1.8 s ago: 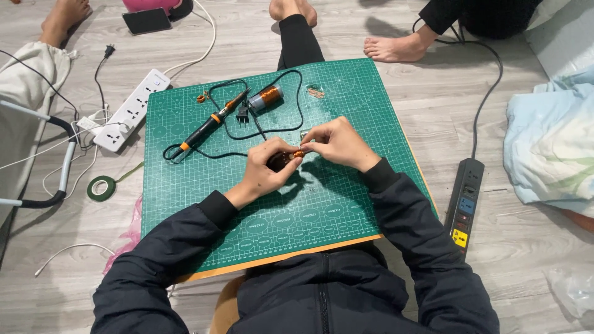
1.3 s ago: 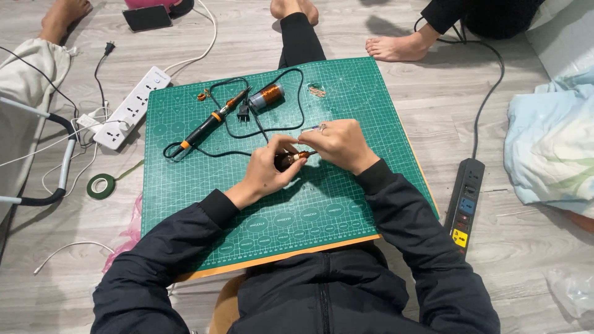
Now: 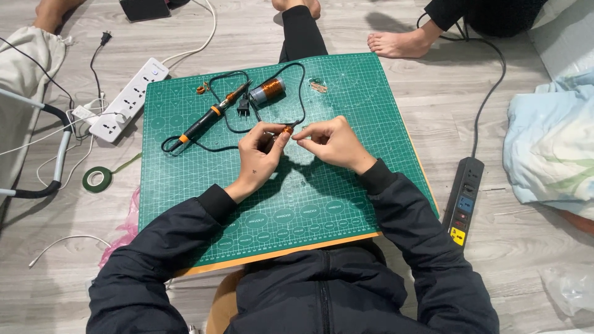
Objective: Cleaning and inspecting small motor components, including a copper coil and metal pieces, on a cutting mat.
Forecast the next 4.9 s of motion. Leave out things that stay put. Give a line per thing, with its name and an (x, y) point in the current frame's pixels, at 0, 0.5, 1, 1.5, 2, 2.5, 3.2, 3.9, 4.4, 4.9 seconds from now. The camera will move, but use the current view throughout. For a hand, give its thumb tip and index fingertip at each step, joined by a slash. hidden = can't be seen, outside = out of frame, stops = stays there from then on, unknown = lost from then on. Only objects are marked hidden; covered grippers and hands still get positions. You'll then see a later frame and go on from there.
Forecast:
motor armature with copper windings: (276, 138) (284, 150) (288, 153) (272, 137) (279, 144) (291, 160) (273, 139) (271, 140) (274, 145) (289, 157)
left hand: (287, 133)/(286, 128) (297, 147)/(297, 140) (303, 151)/(296, 130) (284, 131)/(282, 127) (282, 131)/(284, 127) (295, 142)/(295, 136) (283, 131)/(284, 128) (283, 132)/(280, 129) (284, 136)/(282, 133) (303, 157)/(298, 138)
right hand: (302, 141)/(294, 140) (304, 138)/(301, 135) (304, 126)/(308, 132) (299, 130)/(299, 134) (305, 131)/(299, 135) (309, 129)/(303, 131) (302, 134)/(295, 135) (308, 138)/(292, 144) (309, 142)/(298, 147) (302, 137)/(318, 137)

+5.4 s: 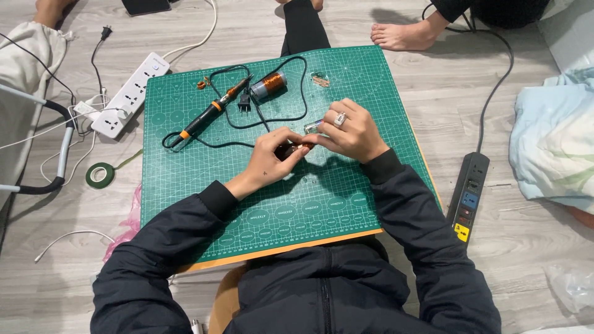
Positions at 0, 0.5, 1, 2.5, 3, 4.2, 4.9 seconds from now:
motor armature with copper windings: (290, 149) (272, 130) (276, 134) (291, 148) (275, 133) (293, 152) (281, 137)
left hand: (307, 146)/(305, 142) (281, 123)/(283, 119) (286, 129)/(287, 123) (306, 145)/(304, 139) (287, 126)/(286, 122) (309, 154)/(306, 139) (298, 131)/(296, 128)
right hand: (302, 132)/(323, 131) (301, 135)/(297, 141) (305, 140)/(300, 147) (306, 129)/(318, 131) (302, 135)/(302, 140) (310, 137)/(320, 135) (305, 133)/(305, 136)

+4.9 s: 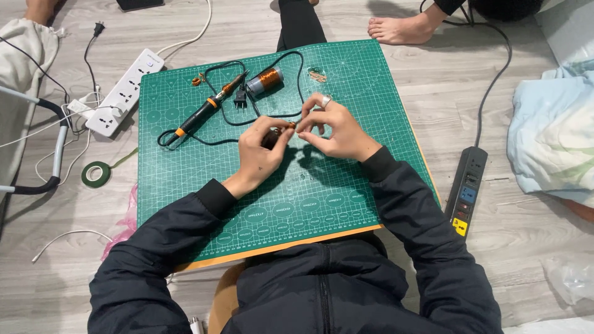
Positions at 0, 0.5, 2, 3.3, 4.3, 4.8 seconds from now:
motor armature with copper windings: (277, 135) (272, 128) (278, 139) (251, 137) (240, 129) (244, 134)
left hand: (294, 128)/(291, 126) (275, 124)/(277, 113) (280, 141)/(290, 147) (225, 101)/(242, 114) (206, 103)/(223, 110) (212, 106)/(229, 114)
right hand: (300, 131)/(301, 134) (293, 136)/(285, 135) (302, 126)/(292, 126) (282, 158)/(284, 160) (283, 155)/(284, 160) (310, 118)/(305, 116)

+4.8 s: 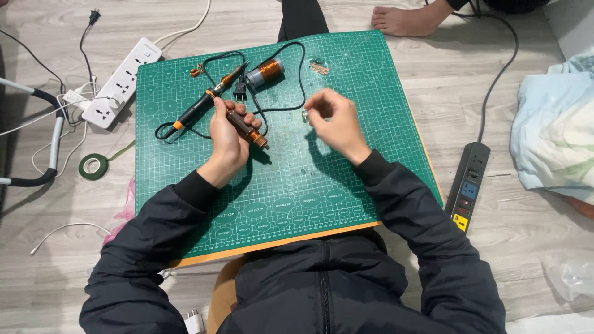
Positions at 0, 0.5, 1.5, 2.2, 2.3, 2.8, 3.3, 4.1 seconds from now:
motor armature with copper windings: (244, 127) (247, 127) (240, 124) (232, 123) (240, 126) (251, 123) (279, 143) (287, 146)
left hand: (211, 98)/(228, 106) (215, 96)/(232, 106) (206, 96)/(223, 103) (200, 88)/(217, 97) (217, 88)/(231, 98) (249, 98)/(258, 111) (300, 155)/(287, 147) (294, 163)/(296, 141)
right hand: (312, 111)/(307, 109) (281, 140)/(275, 135) (314, 110)/(298, 114) (333, 105)/(332, 110) (343, 98)/(343, 102) (350, 84)/(351, 73) (381, 59)/(379, 73) (386, 86)/(404, 45)

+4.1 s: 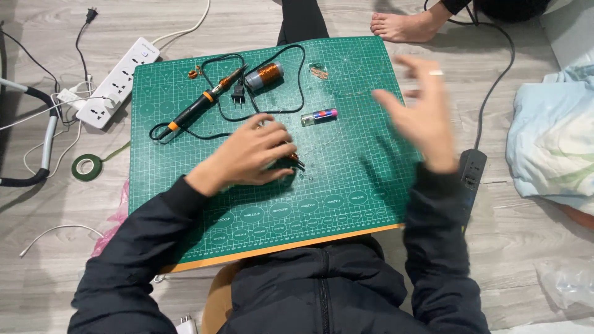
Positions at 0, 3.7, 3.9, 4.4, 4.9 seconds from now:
right hand: (381, 95)/(398, 56) (368, 246)/(374, 225) (367, 243)/(374, 222) (370, 240)/(371, 228) (373, 279)/(379, 277)

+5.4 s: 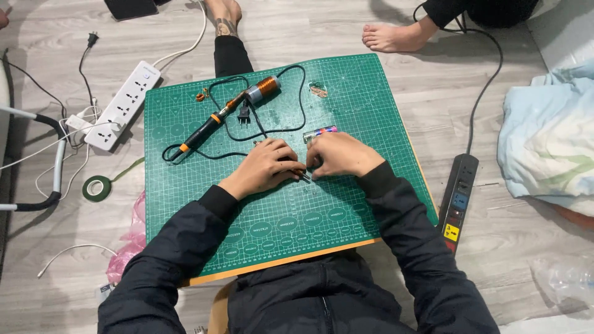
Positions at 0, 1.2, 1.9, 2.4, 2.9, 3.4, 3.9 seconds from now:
motor armature with copper windings: (284, 164) (266, 158) (263, 150) (269, 163) (270, 155) (267, 149) (272, 149)
left hand: (298, 175)/(301, 167) (289, 157)/(290, 146) (283, 144)/(285, 133) (292, 159)/(295, 150) (286, 151)/(289, 140) (285, 143)/(286, 133) (287, 145)/(288, 135)
right hand: (315, 176)/(313, 169) (297, 138)/(297, 138) (299, 142)/(290, 144) (302, 142)/(299, 141) (295, 143)/(292, 146) (298, 146)/(292, 146) (300, 147)/(295, 148)

